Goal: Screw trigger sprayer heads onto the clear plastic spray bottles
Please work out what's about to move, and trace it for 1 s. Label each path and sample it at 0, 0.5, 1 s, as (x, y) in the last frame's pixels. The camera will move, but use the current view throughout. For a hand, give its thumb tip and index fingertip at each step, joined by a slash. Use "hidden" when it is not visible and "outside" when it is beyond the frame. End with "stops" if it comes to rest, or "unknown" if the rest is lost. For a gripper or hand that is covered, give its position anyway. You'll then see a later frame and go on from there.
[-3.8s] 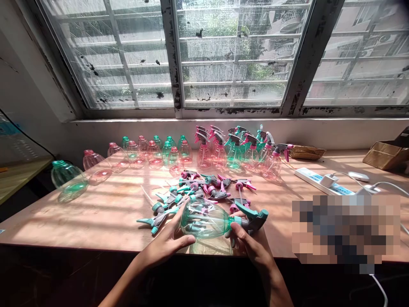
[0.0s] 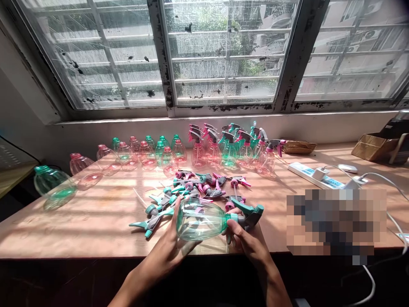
clear green spray bottle: (201, 221) (201, 215) (197, 209)
teal and grey trigger sprayer: (247, 214) (245, 211) (240, 205)
left hand: (194, 238)/(179, 199) (192, 229)/(180, 197) (186, 218)/(179, 196)
right hand: (228, 219)/(228, 221) (227, 214)/(228, 220) (225, 204)/(226, 225)

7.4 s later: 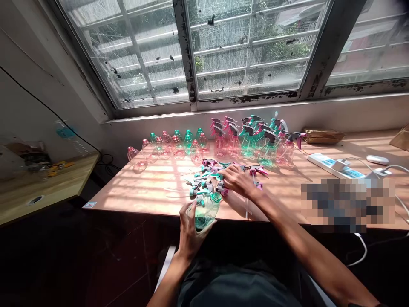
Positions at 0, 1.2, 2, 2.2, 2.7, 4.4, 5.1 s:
clear green spray bottle: (206, 211) (214, 204) (234, 195) (236, 195) (218, 211) (269, 169) (250, 180)
teal and grey trigger sprayer: (225, 179) (280, 205) (261, 199) (263, 197) (248, 207) (285, 192) (275, 192)
pile of pink and teal trigger sprayers: (219, 181) (219, 181) (219, 181) (219, 181) (221, 169) hidden (208, 175)
left hand: (210, 219)/(195, 202) (214, 212)/(210, 196) (241, 209)/(224, 176) (232, 206)/(221, 178) (226, 189)/(225, 174) unknown
right hand: (224, 179)/(217, 176) (275, 199)/(270, 200) (255, 196)/(256, 191) (255, 193)/(258, 191) (245, 210)/(240, 205) (288, 181)/(286, 184) (271, 186)/(271, 186)

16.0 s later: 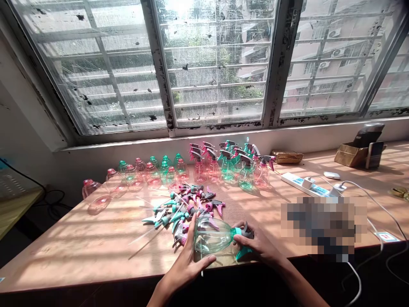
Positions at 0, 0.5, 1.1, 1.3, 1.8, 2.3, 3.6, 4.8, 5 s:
left hand: (213, 253)/(194, 213) (211, 249)/(194, 213) (211, 249)/(194, 214) (211, 249)/(196, 213) (212, 249)/(197, 214) (211, 250)/(196, 214) (211, 251)/(195, 214) (209, 244)/(196, 213) (210, 244)/(197, 213)

